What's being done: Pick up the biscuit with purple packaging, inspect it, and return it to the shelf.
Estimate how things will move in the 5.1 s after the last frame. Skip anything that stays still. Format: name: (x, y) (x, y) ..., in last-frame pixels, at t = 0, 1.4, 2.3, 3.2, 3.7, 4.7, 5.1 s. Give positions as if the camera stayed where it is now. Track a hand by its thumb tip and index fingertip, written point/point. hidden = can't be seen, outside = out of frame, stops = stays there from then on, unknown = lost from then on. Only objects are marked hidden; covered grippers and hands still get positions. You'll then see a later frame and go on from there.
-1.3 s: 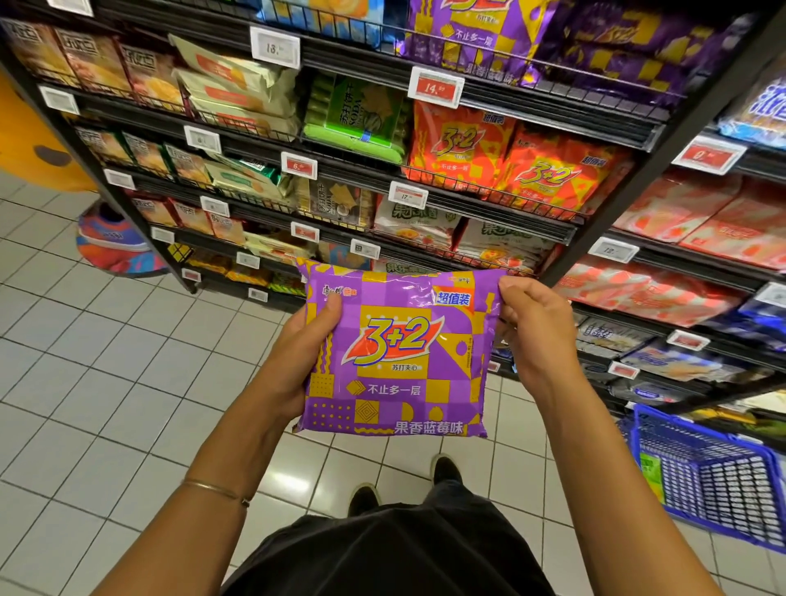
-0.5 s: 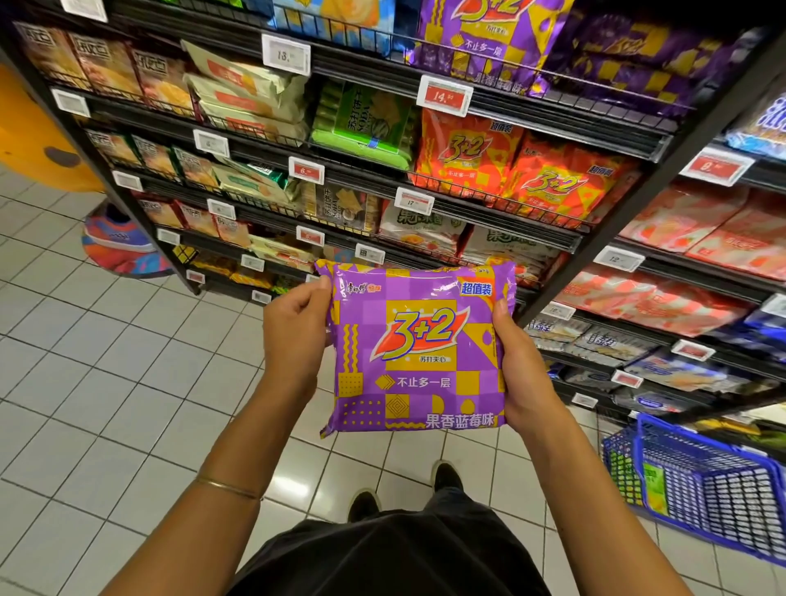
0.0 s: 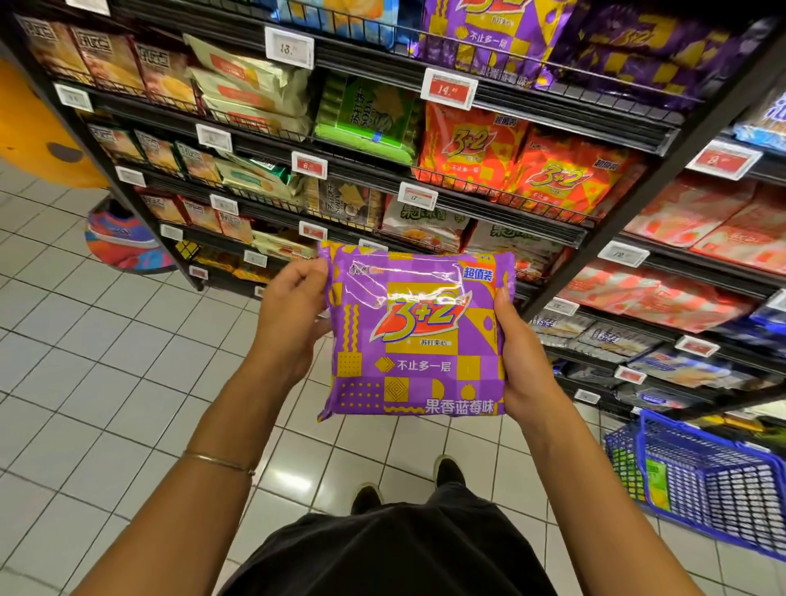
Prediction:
purple 3+2 biscuit bag: (419, 332) (367, 278) (430, 296) (436, 297) (440, 302) (443, 337) (446, 329)
left hand: (324, 262)/(333, 276) (290, 285)/(336, 283) (343, 280)/(370, 286) (337, 275)/(334, 297) (354, 269)/(377, 293) (364, 296)/(407, 315) unknown
right hand: (493, 292)/(457, 302) (476, 307)/(470, 327) (491, 296)/(462, 294) (505, 298)/(476, 294) (506, 291)/(479, 286) (518, 295)/(474, 290) unknown

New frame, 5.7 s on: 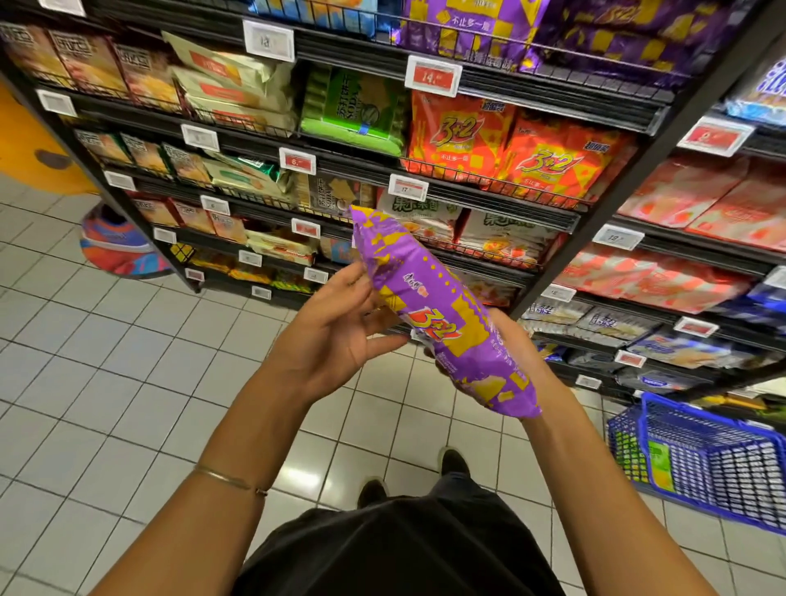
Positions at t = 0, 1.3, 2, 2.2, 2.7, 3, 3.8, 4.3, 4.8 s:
purple 3+2 biscuit bag: (442, 310) (458, 310) (412, 318) (419, 312) (451, 250) (459, 242) (610, 96) outside outside
left hand: (389, 287)/(395, 265) (405, 311)/(406, 311) (374, 318)/(366, 289) (377, 323)/(369, 284) (482, 306)/(431, 256) (466, 234)/(464, 226) (548, 90)/(531, 82) outside outside
right hand: (468, 312)/(468, 323) (472, 304)/(436, 300) (458, 343)/(451, 321) (462, 348)/(460, 311) (455, 299)/(482, 262) (499, 270)/(497, 247) (649, 138)/(661, 123) (684, 27)/outside (679, 29)/(700, 27)

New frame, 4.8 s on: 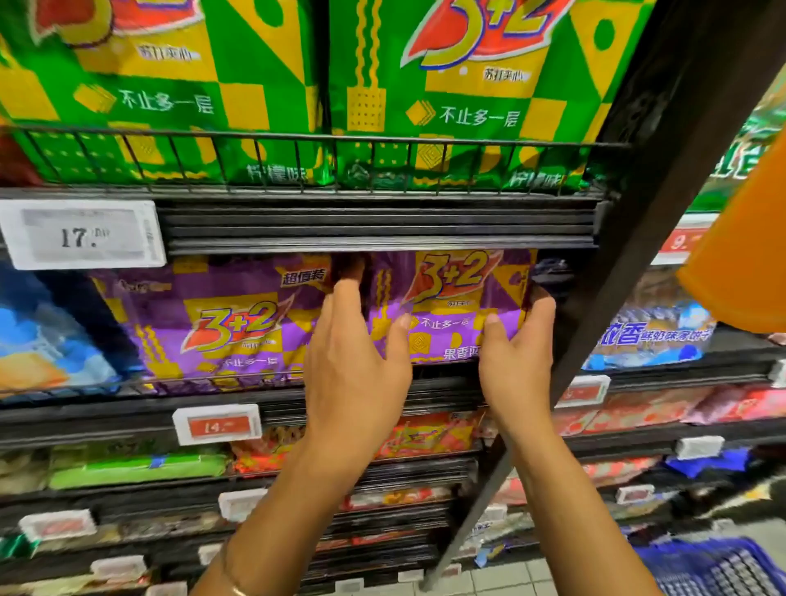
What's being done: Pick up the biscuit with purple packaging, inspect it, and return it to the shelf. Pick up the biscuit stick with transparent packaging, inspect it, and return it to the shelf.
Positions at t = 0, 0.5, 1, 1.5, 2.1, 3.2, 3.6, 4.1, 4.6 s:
purple 3+2 biscuit bag: (450, 301) (437, 314) (431, 318) stops
clear and blue MABA biscuit stick pack: (651, 316) (651, 316) (651, 316) (651, 316) (674, 303) (728, 549) (729, 558) (689, 550) (678, 548)
left hand: (401, 311)/(366, 297) (389, 354)/(350, 310) (446, 388)/(360, 348) (514, 421)/(462, 393) (627, 348)/(591, 313) (684, 499)/(626, 487) (659, 500)/(629, 487) (628, 500)/(656, 499) (608, 516)/(609, 518)
right hand: (496, 319)/(514, 307) (494, 344)/(500, 332) (529, 386)/(525, 334) (709, 369)/(717, 345) (705, 321)/(719, 324) (770, 450)/(661, 436) (753, 454)/(669, 449) (682, 473)/(652, 489) (717, 479)/(689, 492)

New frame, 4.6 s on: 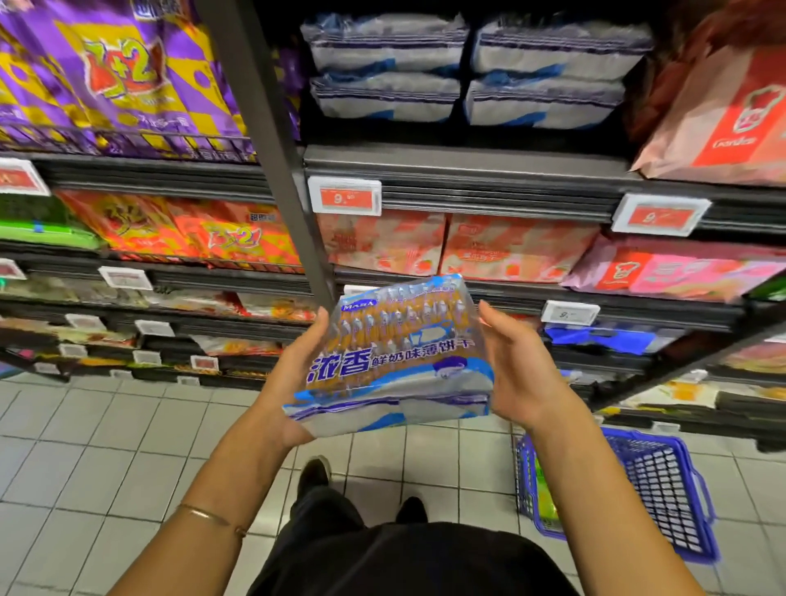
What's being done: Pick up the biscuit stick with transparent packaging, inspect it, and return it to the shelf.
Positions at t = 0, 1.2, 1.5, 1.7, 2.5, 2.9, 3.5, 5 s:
clear and blue MABA biscuit stick pack: (395, 350) (419, 364) (421, 371) (417, 368) (412, 365) (412, 367) (412, 370) (392, 356)
left hand: (330, 310)/(369, 327) (327, 310)/(387, 332) (359, 316)/(393, 326) (349, 315)/(387, 324) (351, 307)/(386, 311) (355, 309)/(390, 318) (356, 313)/(390, 321) (329, 313)/(412, 339)
right hand: (477, 307)/(440, 313) (487, 324)/(460, 315) (481, 313)/(452, 321) (480, 312)/(448, 317) (476, 314)/(447, 315) (476, 315)/(446, 320) (475, 316)/(444, 320) (452, 323)/(425, 328)

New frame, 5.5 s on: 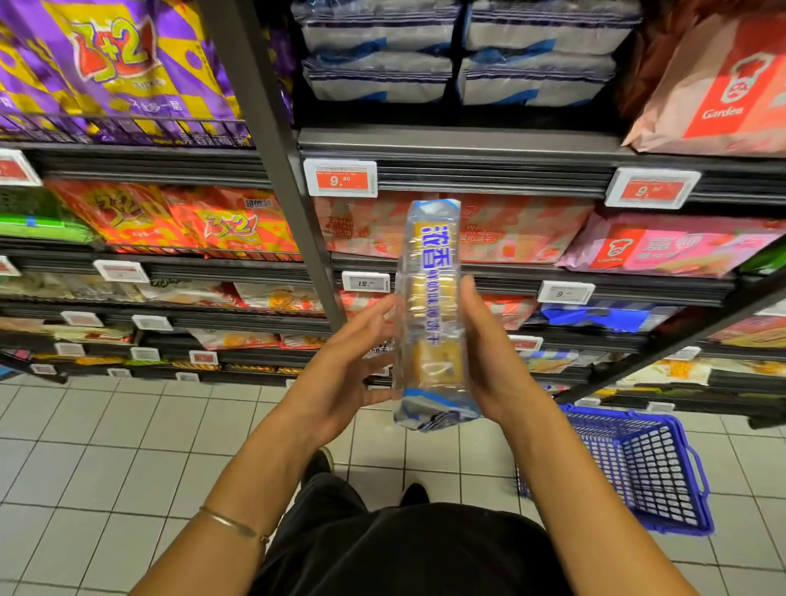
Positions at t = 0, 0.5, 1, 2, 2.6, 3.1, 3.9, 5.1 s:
clear and blue MABA biscuit stick pack: (434, 313) (439, 312) (412, 306) (411, 308) (424, 272) (436, 302) (419, 289) (421, 334)
left hand: (390, 315)/(402, 296) (397, 341)/(412, 334) (369, 321)/(362, 298) (364, 315)/(369, 288) (409, 273)/(417, 244) (421, 294)/(406, 264) (353, 288)/(367, 287) (340, 301)/(377, 311)
right hand: (460, 274)/(417, 284) (472, 317)/(464, 335) (473, 290)/(443, 292) (459, 293)/(441, 280) (426, 267)/(490, 216) (466, 263)/(433, 249) (474, 287)/(456, 267) (500, 275)/(464, 268)

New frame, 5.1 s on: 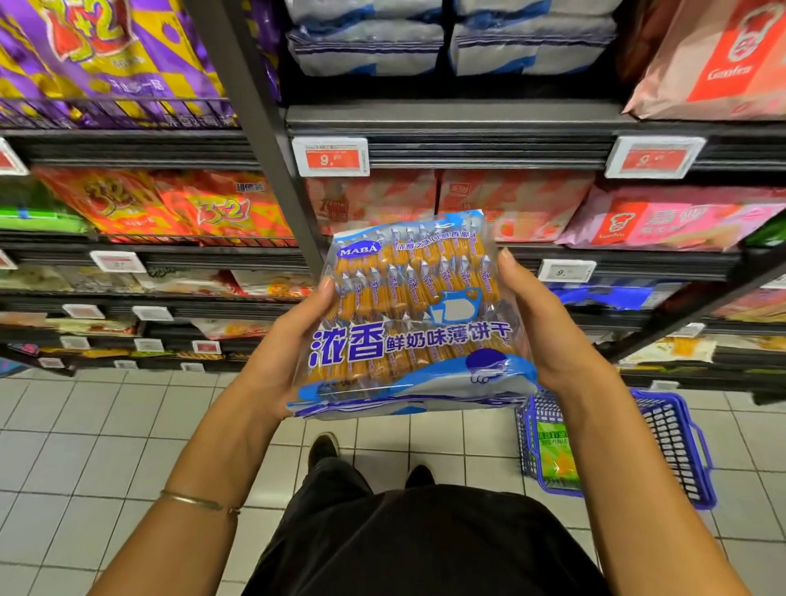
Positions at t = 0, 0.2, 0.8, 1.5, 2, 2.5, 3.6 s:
clear and blue MABA biscuit stick pack: (415, 313) (412, 320) (418, 333) (413, 328) (410, 330) (406, 331) (419, 324)
left hand: (332, 282)/(370, 292) (336, 280)/(373, 295) (362, 310)/(376, 301) (360, 310)/(370, 308) (367, 322)/(366, 311) (361, 322)/(365, 315) (356, 273)/(372, 284)
right hand: (495, 251)/(458, 245) (492, 258)/(452, 265) (461, 295)/(443, 287) (458, 297)/(443, 289) (453, 293)/(438, 289) (460, 287)/(439, 279) (447, 325)/(431, 328)

